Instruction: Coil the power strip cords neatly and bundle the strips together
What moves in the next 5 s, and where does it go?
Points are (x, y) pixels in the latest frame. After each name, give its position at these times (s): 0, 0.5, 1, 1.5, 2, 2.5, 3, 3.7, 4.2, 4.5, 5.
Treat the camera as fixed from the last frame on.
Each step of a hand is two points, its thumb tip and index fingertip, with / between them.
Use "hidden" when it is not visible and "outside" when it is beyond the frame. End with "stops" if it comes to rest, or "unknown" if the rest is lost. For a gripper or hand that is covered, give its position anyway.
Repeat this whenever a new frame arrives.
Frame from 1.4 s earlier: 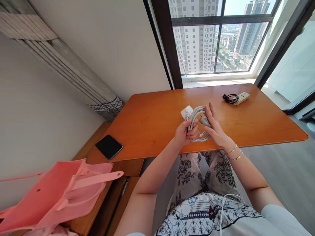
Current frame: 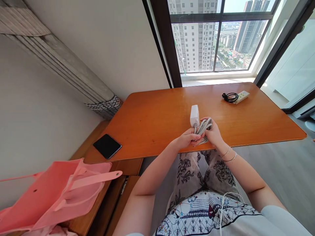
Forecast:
left hand: (202, 137)/(199, 140) (190, 130)/(189, 135) (192, 133)/(190, 139) (199, 141)/(193, 143) (195, 137)/(189, 142) (192, 123)/(186, 136) (194, 123)/(187, 136) (184, 114)/(186, 132) (186, 122)/(193, 137) (183, 116)/(186, 135) (191, 120)/(187, 135)
right hand: (199, 130)/(201, 122) (208, 125)/(202, 125) (203, 128)/(203, 128) (201, 127)/(199, 124) (212, 120)/(212, 120) (219, 131)/(205, 127) (208, 129)/(213, 119) (204, 129)/(208, 119) (217, 122)/(211, 121) (219, 123)/(207, 125) (224, 118)/(213, 120)

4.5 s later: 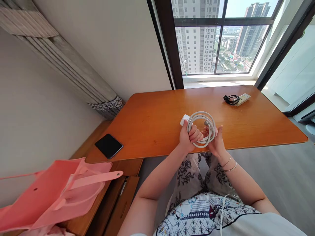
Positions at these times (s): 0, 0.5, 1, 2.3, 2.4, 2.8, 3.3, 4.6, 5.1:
white power strip with grey cord: (199, 128) (204, 130) (204, 131) (206, 128) (206, 129) (206, 129) (206, 128) hidden hidden
left hand: (185, 117)/(187, 135) (193, 121)/(188, 135) (197, 125)/(190, 135) (187, 120)/(196, 127) (189, 120)/(196, 128) (196, 122)/(195, 126) (199, 127)/(195, 124) (201, 130)/(201, 127) (202, 131)/(202, 129)
right hand: (221, 124)/(208, 127) (226, 119)/(214, 121) (209, 135)/(217, 114) (211, 127)/(222, 121) (210, 128)/(221, 121) stops

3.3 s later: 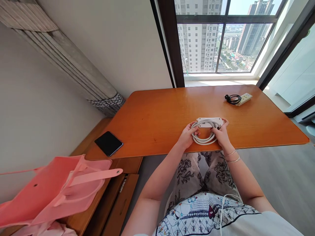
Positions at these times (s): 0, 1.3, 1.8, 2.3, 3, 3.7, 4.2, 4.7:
white power strip with grey cord: (207, 128) hidden hidden (250, 116) (241, 118) (219, 127) (216, 124) (235, 120)
left hand: (200, 127)/(196, 123) (202, 129)/(202, 127) (203, 130)/(203, 129) (203, 131)/(203, 129) (226, 137)/(225, 133) (210, 119)/(214, 121) (213, 125)/(207, 122) (209, 127)/(206, 122)

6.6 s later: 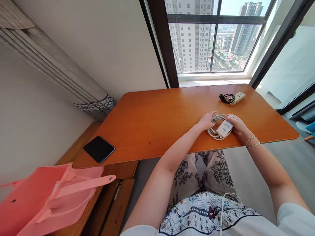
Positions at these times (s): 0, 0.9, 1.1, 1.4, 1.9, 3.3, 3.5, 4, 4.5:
white power strip with grey cord: (221, 127) (221, 128) (221, 128) (222, 129) (222, 129) (222, 130) (222, 129) (224, 129) (226, 132)
left hand: (214, 123)/(217, 113) (216, 125)/(215, 110) (216, 126)/(218, 115) (214, 125)/(219, 117) (216, 123)/(218, 117) (213, 116)/(213, 113) (210, 116)/(211, 111) (218, 141)/(217, 135) (220, 141)/(217, 135)
right hand: (224, 118)/(226, 116) (222, 116)/(226, 115) (222, 117)/(225, 117) (222, 118)/(225, 120) (222, 119)/(226, 122) (222, 121)/(226, 122) (222, 120)/(226, 120) (227, 120)/(230, 121) (223, 125)/(225, 119)

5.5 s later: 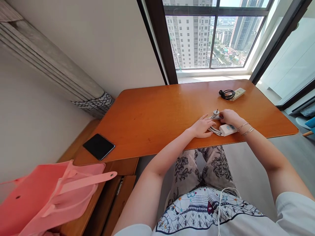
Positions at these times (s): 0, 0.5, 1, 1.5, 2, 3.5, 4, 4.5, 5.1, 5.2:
white power strip with grey cord: (223, 128) (224, 128) (221, 127) (226, 122) (249, 114) stops
left hand: (213, 134)/(215, 129) (215, 135)/(211, 131) (209, 126)/(210, 126) (206, 126)/(208, 124) (202, 126)/(204, 125) (195, 123)/(196, 122) stops
right hand: (221, 121)/(220, 118) (220, 122)/(220, 119) (221, 132)/(220, 123) (219, 130)/(218, 127) (241, 119)/(243, 119) (204, 120)/(203, 119) (204, 120)/(203, 120) (214, 125)/(211, 121) (241, 120)/(243, 119) (241, 120)/(244, 120)

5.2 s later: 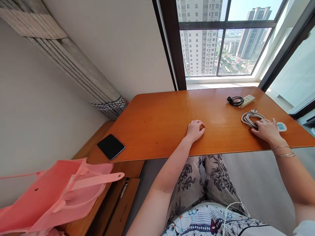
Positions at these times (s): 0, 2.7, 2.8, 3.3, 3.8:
white power strip with grey cord: (262, 123) (262, 123) (262, 123) (262, 123) (206, 117)
left hand: (203, 129)/(205, 128) (204, 130)/(205, 128) (204, 130)/(205, 129) (204, 130)/(205, 128) (197, 116)/(197, 117)
right hand: (252, 127)/(254, 127) (246, 122)/(251, 111) (245, 124)/(249, 114) (251, 126)/(251, 124) (201, 125)/(198, 118)

